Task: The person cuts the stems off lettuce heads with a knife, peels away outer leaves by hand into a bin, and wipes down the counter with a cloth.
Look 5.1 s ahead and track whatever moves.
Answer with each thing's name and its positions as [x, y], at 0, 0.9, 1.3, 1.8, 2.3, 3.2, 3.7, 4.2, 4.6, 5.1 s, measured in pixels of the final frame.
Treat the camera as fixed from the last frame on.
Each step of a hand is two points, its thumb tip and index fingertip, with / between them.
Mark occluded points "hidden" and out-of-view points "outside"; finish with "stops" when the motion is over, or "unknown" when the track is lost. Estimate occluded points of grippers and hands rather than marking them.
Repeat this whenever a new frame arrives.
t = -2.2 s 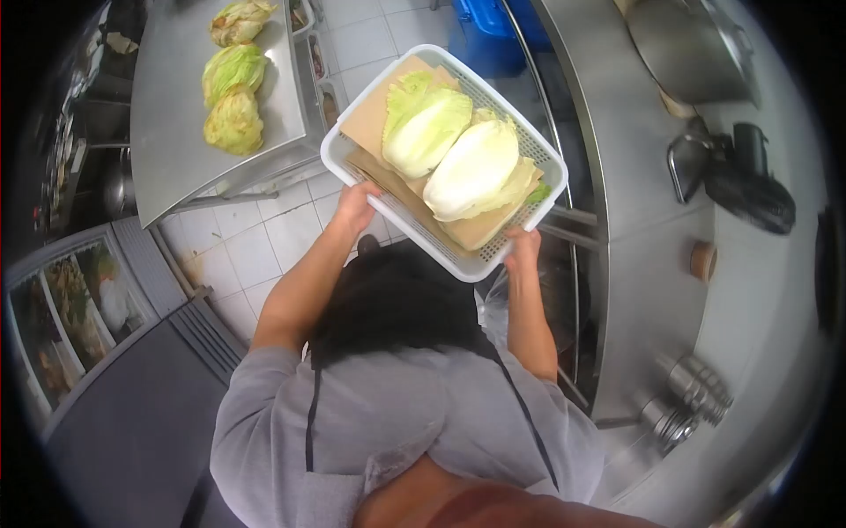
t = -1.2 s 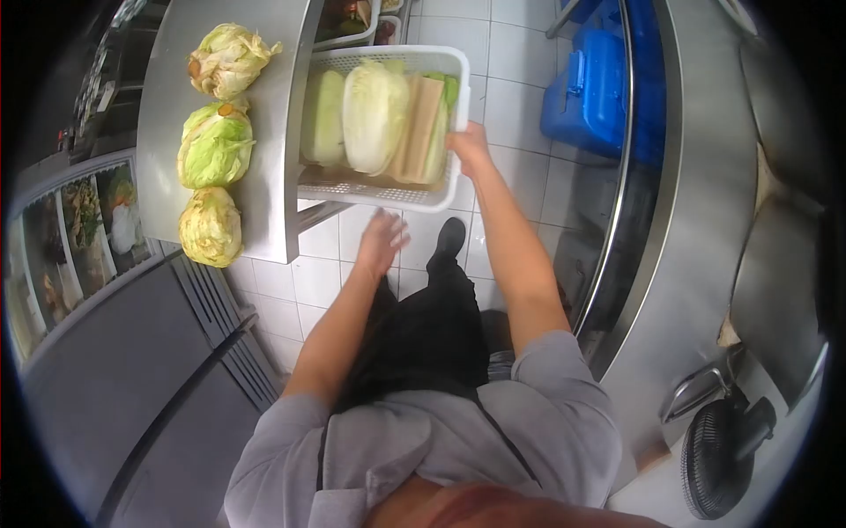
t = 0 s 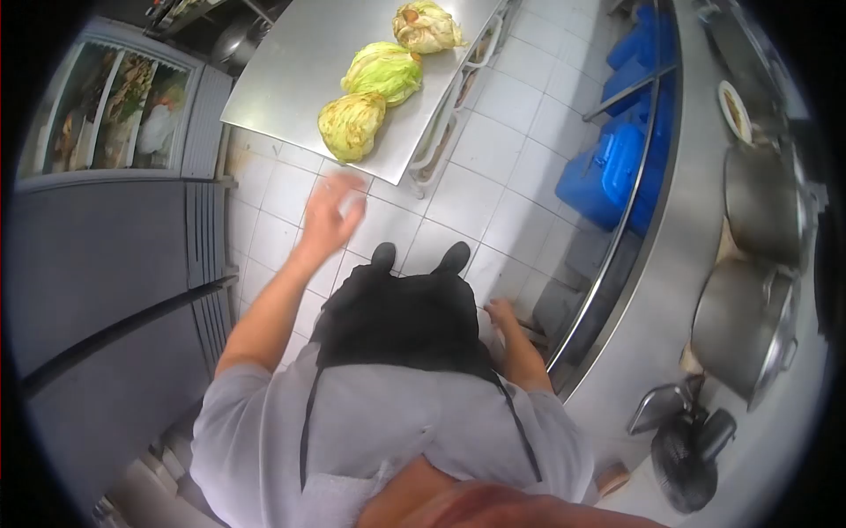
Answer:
yellow-green lettuce head: [350, 127] [317, 118] [299, 99] [298, 90] [352, 70] [414, 168] [405, 51] [377, 47] stops
bright green lettuce head: [383, 74] [383, 74] [383, 74] [373, 86] [398, 166] [448, 350] [334, 226] stops
pale browned lettuce head: [426, 28] [422, 25] [425, 24] [419, 40] [474, 207] [461, 491] [441, 424] stops
knife with orange handle: hidden hidden hidden hidden [343, 511] [343, 511] [343, 511] [357, 499] [339, 506] [299, 501]
round grey bin with plastic liner: [477, 336] [477, 336] [477, 336] [477, 336] [477, 336] [477, 336] [477, 336] [477, 336] [477, 336] [405, 205]
small pale leaf scrap: hidden hidden hidden hidden hidden hidden [224, 453] [255, 459] hidden hidden
left hand: [361, 198]/[361, 186] [288, 117]/[318, 102] [264, 108]/[311, 82] [262, 90]/[308, 66] [339, 15]/[408, 57] outside/[423, 49] [374, 2]/[468, 7] [245, 412]/[263, 444] [215, 273]/[217, 276] [301, 253]/[319, 254]
right hand: [485, 307]/[487, 308] [411, 34]/[467, 1] [410, 13]/[428, 22] [399, 39]/[425, 38] [445, 205]/[482, 225] [366, 395]/[419, 473] [164, 422]/[177, 451] [195, 485]/[202, 504] [187, 477]/[192, 492] [170, 460]/[184, 483]

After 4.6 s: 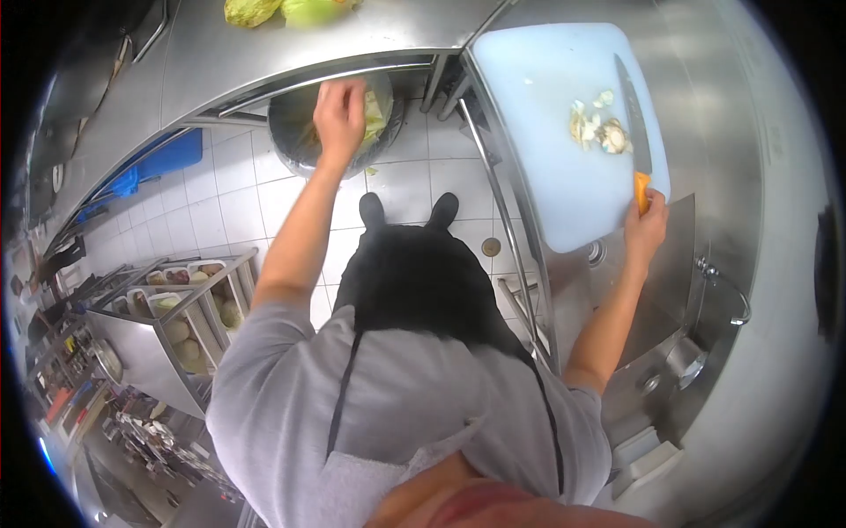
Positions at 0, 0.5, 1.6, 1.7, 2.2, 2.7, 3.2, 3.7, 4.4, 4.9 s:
yellow-green lettuce head: [251, 9] [251, 9] [251, 9] [251, 9] [251, 9] [251, 9] [251, 9] [251, 9] outside [247, 47]
knife with orange handle: [637, 139] [647, 175] [490, 158] [481, 155] [466, 180] [444, 187] [423, 175] [467, 228] [559, 201] [605, 170]
round grey bin with plastic liner: [333, 121] [341, 125] [376, 138] stops
pile of stem trimmings: [599, 131] [599, 131] [448, 122] hidden hidden hidden hidden hidden hidden hidden
left hand: [362, 87]/[364, 83] [387, 160]/[386, 148] [314, 178]/[301, 155] [308, 181]/[294, 159] [298, 181]/[296, 162] [266, 275]/[260, 260] [310, 300]/[304, 281] [300, 250]/[295, 233] [255, 1]/outside [194, 73]/[246, 19]
right hand: [637, 202]/[649, 191] [623, 212]/[640, 192] [484, 233]/[497, 201] [463, 233]/[475, 203] [430, 219]/[434, 201] [447, 232]/[441, 210] [439, 215]/[438, 213] [479, 268]/[481, 268] [538, 252]/[533, 253] [592, 211]/[586, 217]

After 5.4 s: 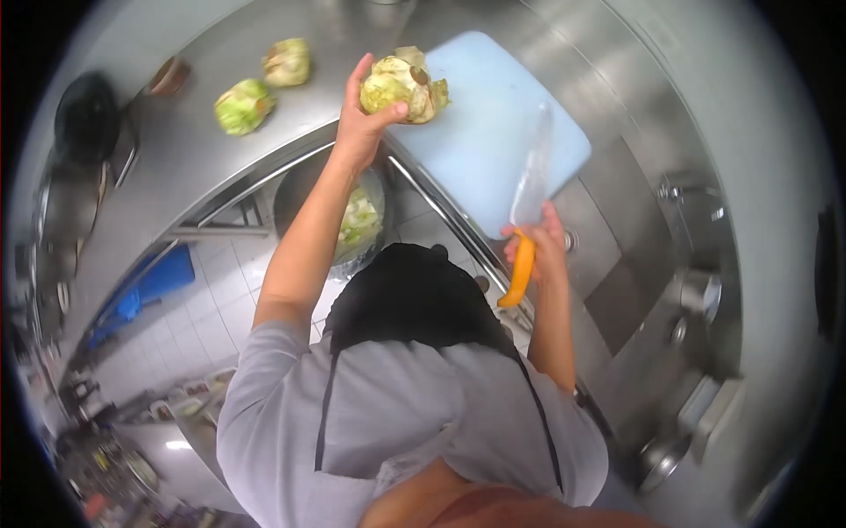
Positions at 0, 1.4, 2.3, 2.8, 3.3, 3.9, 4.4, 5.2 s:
yellow-green lettuce head: [400, 88] [420, 113] [372, 142] [290, 216] [250, 235] [240, 228] [236, 228] [245, 239]
knife with orange handle: [530, 205] [522, 175] [531, 163] stops
left hand: [403, 104]/[378, 64] [413, 139]/[410, 84] [380, 179]/[351, 118] [277, 226]/[274, 197] [225, 245]/[245, 221] [229, 247]/[229, 213] [239, 248]/[215, 213] [245, 252]/[223, 219]
right hand: [524, 222]/[529, 205] [523, 215]/[534, 201] [387, 125]/[381, 110] [311, 178]/[302, 170] [306, 180]/[311, 163] [241, 256]/[235, 201] [248, 251]/[239, 199] [247, 207]/[245, 196]

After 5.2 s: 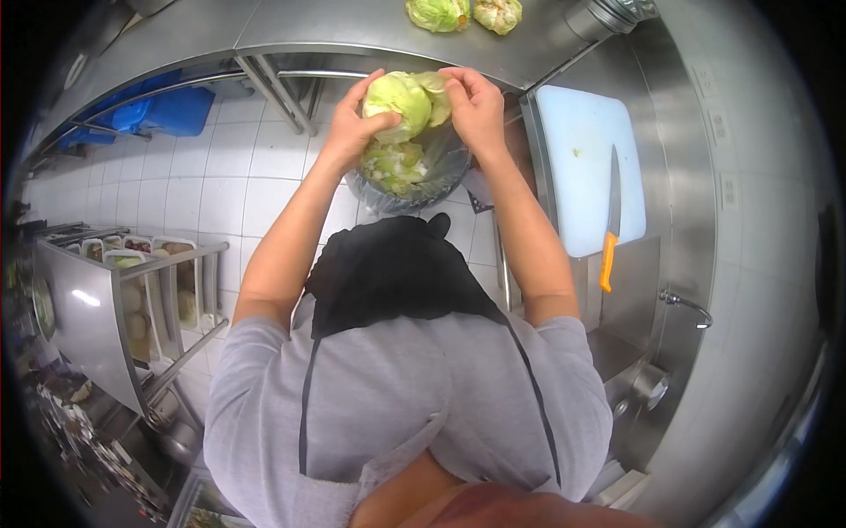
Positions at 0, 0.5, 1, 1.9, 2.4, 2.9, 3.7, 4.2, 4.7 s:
yellow-green lettuce head: [397, 107] [388, 100] [385, 94] [409, 99] [391, 100] [369, 100] [393, 102] [391, 93] [396, 94]
wilted outer lettuce leaf: hidden hidden hidden hidden [438, 76] [463, 91] hidden hidden hidden
left hand: [400, 118]/[385, 74] [360, 94]/[390, 75] [357, 97]/[383, 75] [399, 130]/[403, 70] [383, 110]/[381, 72] [339, 95]/[370, 80] [394, 100]/[378, 76] [379, 83]/[397, 78] [373, 80]/[406, 85]
right hand: [441, 84]/[438, 74] [455, 101]/[453, 94] [443, 110]/[446, 97] [435, 80]/[442, 69] [451, 83]/[450, 69] [470, 98]/[476, 87] [410, 111]/[414, 76] [415, 110]/[423, 87] [417, 111]/[426, 97]

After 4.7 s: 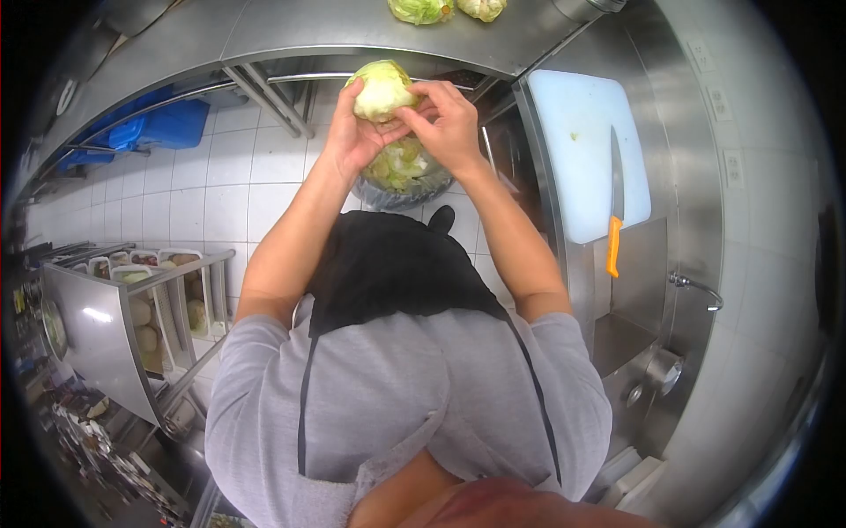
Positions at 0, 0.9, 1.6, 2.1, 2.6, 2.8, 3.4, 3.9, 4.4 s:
yellow-green lettuce head: [382, 91] [358, 93] [383, 112] [360, 93] [364, 96] [363, 99] [371, 103] [383, 105] [377, 114]
left hand: [357, 78]/[392, 81] [324, 91]/[372, 80] [392, 125]/[373, 76] [334, 106]/[359, 66] [340, 117]/[360, 69] [331, 111]/[363, 67] [359, 128]/[359, 64] [353, 124]/[374, 70] [354, 122]/[383, 79]
right hand: [404, 106]/[411, 91] [430, 112]/[438, 98] [405, 100]/[394, 84] [439, 91]/[446, 77] [393, 113]/[401, 83] [393, 122]/[406, 80] [412, 126]/[405, 89] [426, 119]/[432, 88] [416, 117]/[413, 93]

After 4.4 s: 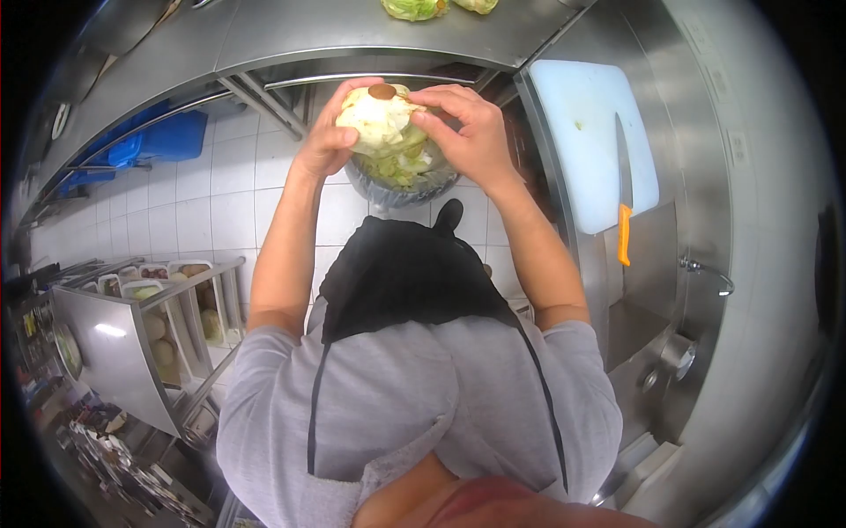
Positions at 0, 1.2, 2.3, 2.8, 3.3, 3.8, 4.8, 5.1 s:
yellow-green lettuce head: [379, 119] [349, 111] [369, 105] [367, 110] [373, 109] [375, 123] [365, 120] [369, 126]
left hand: [356, 129]/[382, 82] [308, 101]/[360, 91] [371, 139]/[350, 73] [370, 142]/[351, 79] [377, 144]/[353, 80] [348, 106]/[367, 92] [330, 94]/[374, 94] [357, 116]/[367, 102]
right hand: [419, 119]/[414, 95] [409, 95]/[407, 83] [413, 90]/[401, 66] [414, 95]/[409, 83] [421, 85]/[411, 76] [412, 93]/[413, 76] [384, 127]/[379, 108] [390, 131]/[392, 122]

